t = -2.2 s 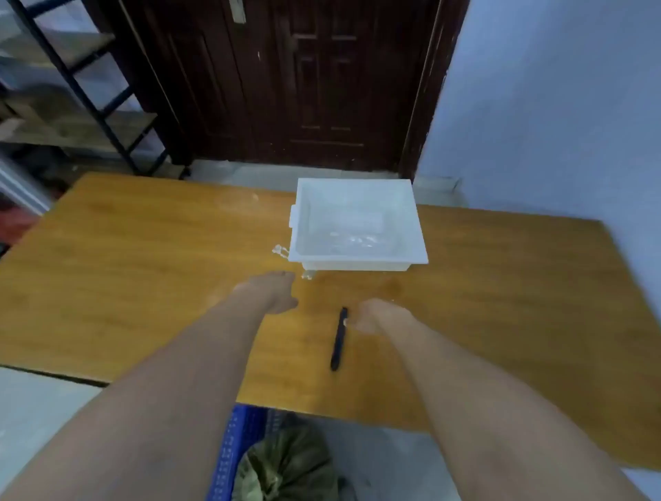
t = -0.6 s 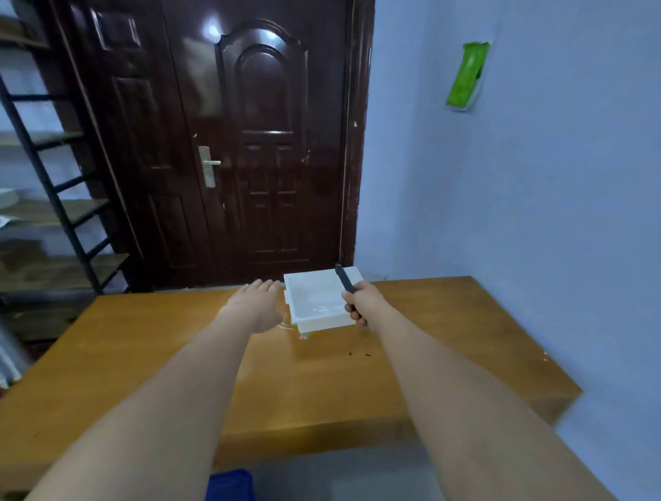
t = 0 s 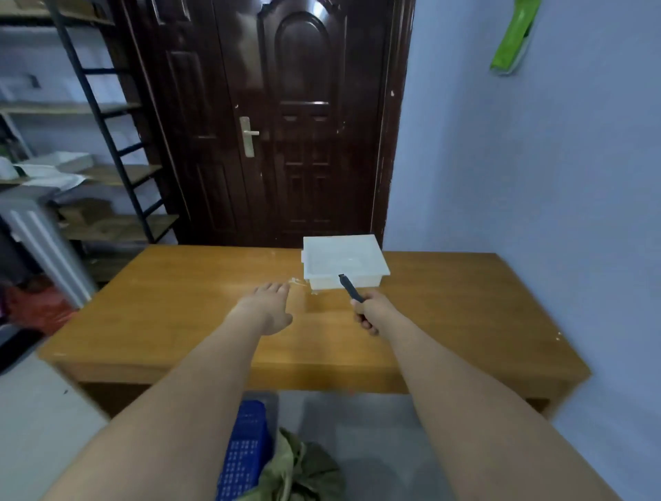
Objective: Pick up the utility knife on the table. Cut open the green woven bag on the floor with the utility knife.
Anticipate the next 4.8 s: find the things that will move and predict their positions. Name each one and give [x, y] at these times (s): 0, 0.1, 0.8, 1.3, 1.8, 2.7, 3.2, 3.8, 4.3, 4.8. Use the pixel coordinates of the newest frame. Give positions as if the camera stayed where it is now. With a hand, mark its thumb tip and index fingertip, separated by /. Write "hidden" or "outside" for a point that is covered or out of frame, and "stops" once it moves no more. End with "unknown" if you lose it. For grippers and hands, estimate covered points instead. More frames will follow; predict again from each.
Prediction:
black utility knife: [352, 290] [353, 320] [332, 463] [340, 477] [328, 483] [300, 479] [296, 480] [302, 496] stops
green woven bag: [299, 473] [299, 473] outside outside outside outside outside stops
left hand: [291, 313]/[286, 277] [288, 341]/[284, 306] [288, 479]/[284, 467] [321, 500]/[319, 474] [266, 489]/[266, 476] [284, 497]/[278, 479] [288, 499]/[291, 491] stops
right hand: [355, 304]/[355, 303] [357, 332]/[356, 330] [332, 473]/[344, 485] [345, 481]/[348, 500] [332, 490]/outside [304, 480]/[307, 498] [299, 485]/[302, 494] [300, 498]/outside [299, 499]/outside [296, 500]/outside

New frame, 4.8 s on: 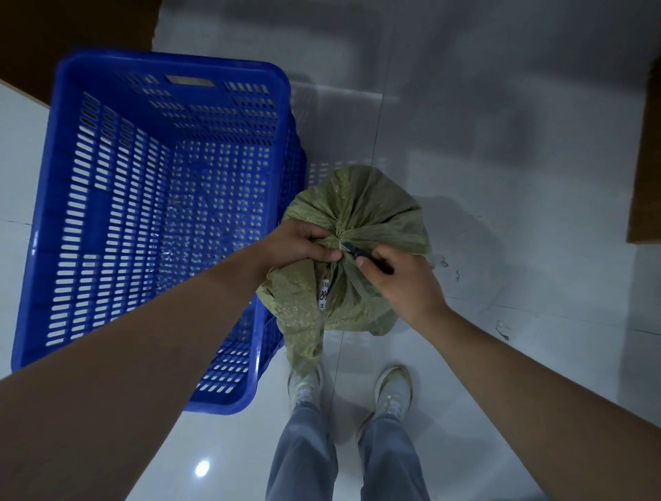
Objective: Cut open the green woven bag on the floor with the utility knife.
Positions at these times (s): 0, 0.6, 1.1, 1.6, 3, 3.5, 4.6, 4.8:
black utility knife: [367, 257] [367, 260] [365, 258] [363, 257] [380, 257] [410, 281] [418, 279] [427, 278]
green woven bag: [346, 251] [345, 251] [345, 252] [349, 255] [367, 258] [372, 256] [379, 257] [384, 254]
left hand: [338, 255]/[344, 243] [339, 256]/[344, 243] [341, 253]/[348, 248] [339, 254]/[348, 245] [357, 255]/[369, 251] [367, 250]/[378, 247] [384, 244]/[390, 248] [389, 239]/[395, 240]
right hand: [358, 257]/[377, 276] [359, 260]/[377, 278] [358, 258]/[373, 278] [365, 263]/[385, 276] [380, 261]/[410, 277] [391, 257]/[406, 281] [402, 256]/[420, 279] [409, 253]/[430, 280]

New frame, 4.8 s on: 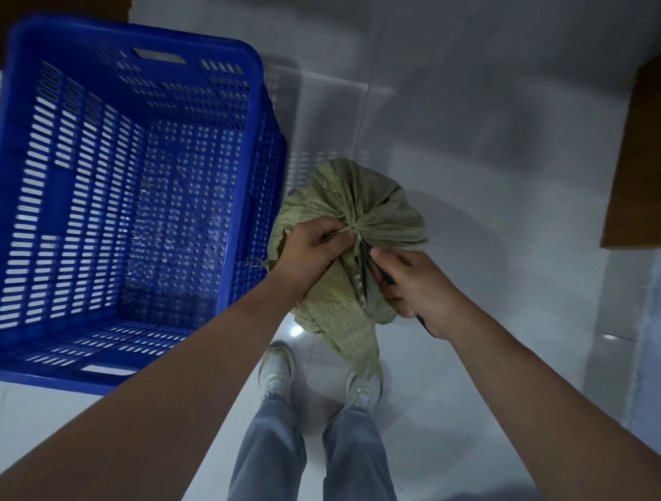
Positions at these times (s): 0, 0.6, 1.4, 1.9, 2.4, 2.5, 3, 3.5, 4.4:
black utility knife: [385, 275] [366, 257] [370, 253] [383, 246] [396, 239] [393, 240] [357, 224] [439, 172] [406, 245]
green woven bag: [346, 248] [357, 251] [357, 251] [349, 217] [354, 251] [351, 252] [343, 269] [339, 262] [326, 292]
white tie string: [352, 230] [352, 230] [352, 230] [352, 230] [352, 230] [352, 230] [343, 251] [383, 197] hidden
left hand: [352, 233]/[357, 234] [349, 251]/[359, 247] [352, 246]/[362, 234] [335, 247]/[345, 252] [338, 249]/[345, 250] [336, 256]/[344, 255] [342, 266]/[347, 259] [317, 273]/[314, 245] [304, 306]/[311, 285]
right hand: [369, 248]/[387, 277] [366, 257]/[386, 279] [373, 256]/[398, 274] [338, 223]/[363, 257] [381, 243]/[389, 252] [374, 252]/[374, 242] [339, 237]/[345, 243] [419, 177]/[416, 187] [407, 253]/[397, 232]

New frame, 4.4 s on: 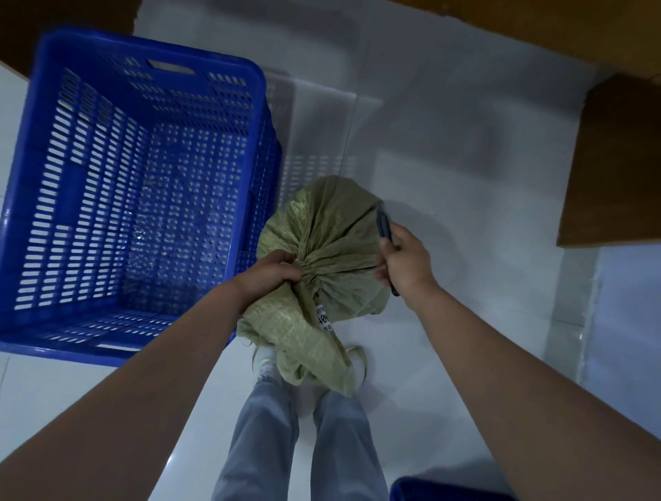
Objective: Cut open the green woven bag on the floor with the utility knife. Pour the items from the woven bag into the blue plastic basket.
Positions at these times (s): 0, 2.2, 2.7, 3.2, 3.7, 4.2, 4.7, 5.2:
black utility knife: [385, 232] hidden hidden hidden hidden hidden outside outside
green woven bag: [320, 269] hidden hidden hidden hidden outside outside outside

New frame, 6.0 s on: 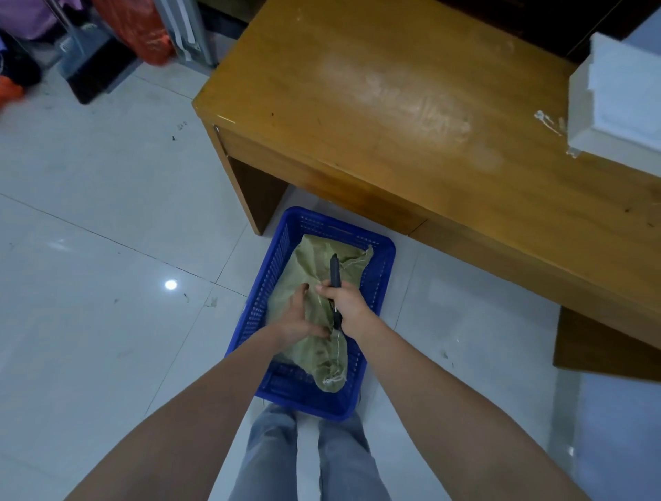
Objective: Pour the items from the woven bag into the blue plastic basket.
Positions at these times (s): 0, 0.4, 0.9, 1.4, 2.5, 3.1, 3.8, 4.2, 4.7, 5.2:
black utility knife: [336, 284] [346, 251] [366, 227] [384, 216] [441, 171] [461, 160] [463, 152] [495, 98] [533, 63] [653, 12]
green woven bag: [315, 305] [324, 309] [333, 298] [342, 297] [363, 264] [356, 236] [344, 239] [370, 218] [389, 198] [432, 178]
left hand: [329, 333]/[303, 287] [317, 286]/[318, 294] [336, 240]/[340, 233] [310, 227]/[327, 237] [348, 169]/[341, 179] [340, 187]/[322, 186] [292, 164]/[293, 151] [301, 162]/[283, 151] [315, 143]/[327, 139] [336, 44]/[316, 40]
right hand: [313, 290]/[323, 291] [328, 262]/[327, 265] [342, 244]/[341, 240] [365, 224]/[364, 223] [415, 186]/[403, 184] [429, 169]/[423, 159] [477, 154]/[470, 146] [495, 109]/[483, 112] [507, 91]/[501, 98] [566, 59]/[568, 61]

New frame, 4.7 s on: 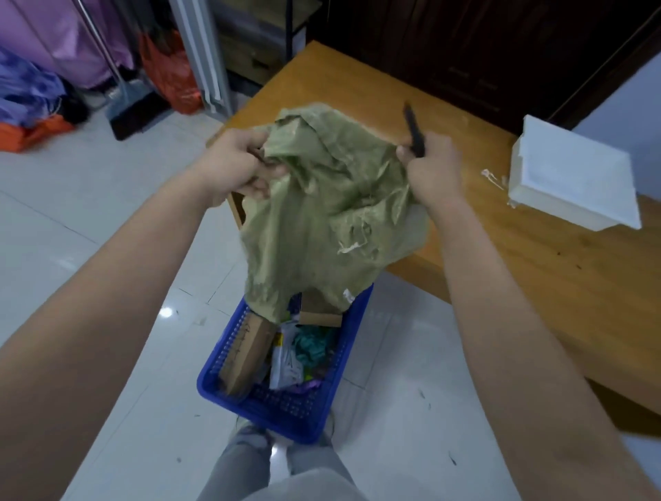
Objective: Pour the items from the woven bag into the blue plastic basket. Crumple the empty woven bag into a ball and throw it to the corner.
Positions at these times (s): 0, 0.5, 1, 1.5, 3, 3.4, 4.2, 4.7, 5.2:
black utility knife: [414, 131] [466, 108] [456, 83] [448, 124] [408, 246] [475, 330] outside outside outside
green woven bag: [325, 212] [349, 197] [387, 200] [392, 303] [297, 295] [341, 326] [416, 459] outside outside
left hand: [277, 171]/[283, 168] [285, 113]/[271, 110] [362, 207]/[329, 182] [398, 298]/[403, 284] [330, 263]/[372, 228] [303, 226]/[286, 198] unknown
right hand: [402, 147]/[398, 151] [428, 130]/[426, 131] [414, 108]/[417, 111] [412, 116]/[399, 123] [347, 241]/[367, 251] [415, 311]/[404, 311] unknown

